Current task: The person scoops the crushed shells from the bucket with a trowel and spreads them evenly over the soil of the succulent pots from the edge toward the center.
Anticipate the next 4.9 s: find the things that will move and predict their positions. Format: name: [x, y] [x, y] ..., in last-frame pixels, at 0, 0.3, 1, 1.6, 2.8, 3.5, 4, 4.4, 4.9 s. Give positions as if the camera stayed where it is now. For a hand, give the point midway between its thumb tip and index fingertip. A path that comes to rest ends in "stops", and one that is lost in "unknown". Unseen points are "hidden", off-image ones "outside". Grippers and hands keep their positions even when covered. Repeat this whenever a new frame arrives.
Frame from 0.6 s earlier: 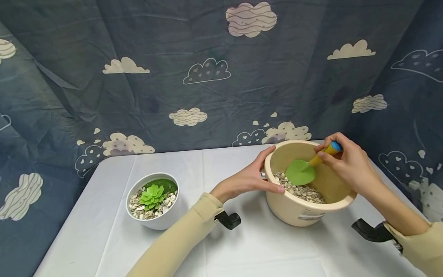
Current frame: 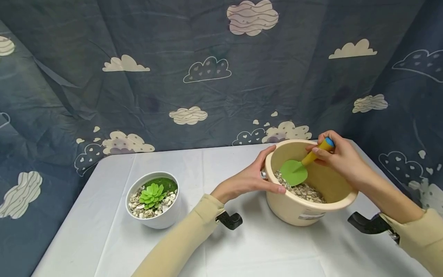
green trowel with yellow handle: [306, 161] [298, 169] [306, 176] [324, 166] [332, 160] [332, 157] [320, 151] [306, 149] [298, 150]
left hand: [285, 166] [285, 166] [285, 165] [284, 165] [267, 161] [245, 160] [228, 163] [207, 164] [169, 168]
right hand: [319, 148] [310, 154] [316, 153] [342, 145] [367, 144] [369, 141] [356, 136] [341, 135] [331, 133]

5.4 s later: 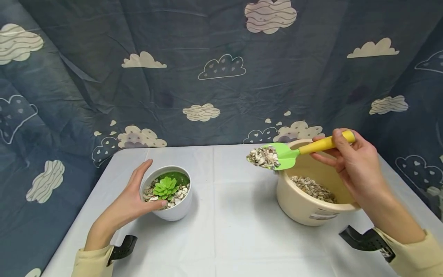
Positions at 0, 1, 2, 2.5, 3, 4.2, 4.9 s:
green trowel with yellow handle: [301, 150] [270, 154] [233, 163] [216, 168] [204, 170] [191, 167] [190, 167]
right hand: [337, 134] [304, 136] [262, 144] [242, 149] [230, 152] [211, 147] [210, 147]

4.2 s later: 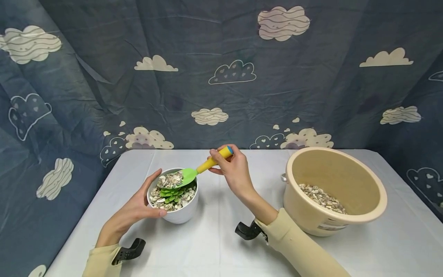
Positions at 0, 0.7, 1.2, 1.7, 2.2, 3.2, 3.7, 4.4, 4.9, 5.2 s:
green trowel with yellow handle: [199, 170] [198, 170] [197, 170] [197, 170] [196, 169] [198, 168] [198, 169] [207, 163] [211, 163] [211, 164]
right hand: [220, 151] [218, 151] [218, 150] [219, 149] [218, 148] [220, 148] [222, 149] [231, 147] [235, 153] [234, 159]

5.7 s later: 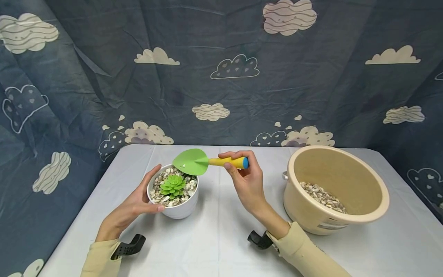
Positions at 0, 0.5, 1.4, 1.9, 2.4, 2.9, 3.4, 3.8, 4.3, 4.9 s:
green trowel with yellow handle: [210, 162] [220, 160] [282, 152] [328, 141] [366, 141] [348, 161] [345, 178] [346, 182] [331, 177] [345, 173]
left hand: [170, 184] [170, 184] [171, 171] [201, 161] [254, 159] [294, 168] [308, 169] stops
right hand: [234, 160] [250, 149] [323, 143] [378, 129] [422, 120] [367, 139] [351, 154] [348, 161] [350, 153] [375, 151]

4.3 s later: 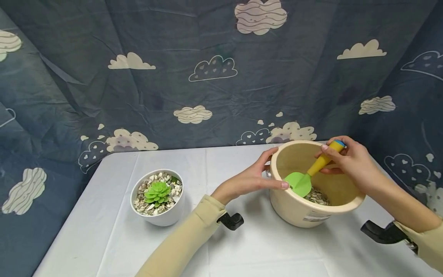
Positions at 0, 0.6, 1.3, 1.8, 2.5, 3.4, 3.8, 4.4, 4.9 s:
green trowel with yellow handle: [311, 171] [324, 166] [340, 162] [342, 161] [331, 157] [302, 153] [289, 153] [273, 154] [259, 156]
left hand: [288, 164] [288, 165] [287, 164] [287, 164] [274, 160] [227, 163] [201, 167] [159, 174] [157, 185]
right hand: [327, 146] [350, 143] [377, 147] [382, 148] [371, 143] [340, 138] [326, 137] [308, 135] [293, 138]

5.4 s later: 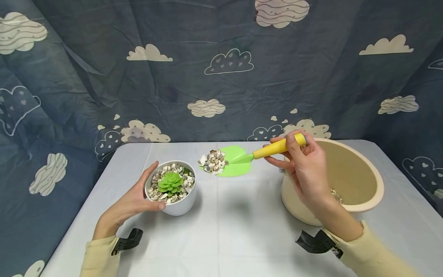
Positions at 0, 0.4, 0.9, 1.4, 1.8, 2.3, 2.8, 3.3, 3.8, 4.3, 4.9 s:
green trowel with yellow handle: [255, 155] [237, 161] [218, 165] [209, 169] [206, 171] [204, 172] [203, 172] [202, 173] [212, 162] stops
right hand: [291, 137] [272, 144] [249, 149] [237, 154] [237, 155] [234, 159] [232, 160] [232, 162] [239, 154] [237, 160] [233, 164]

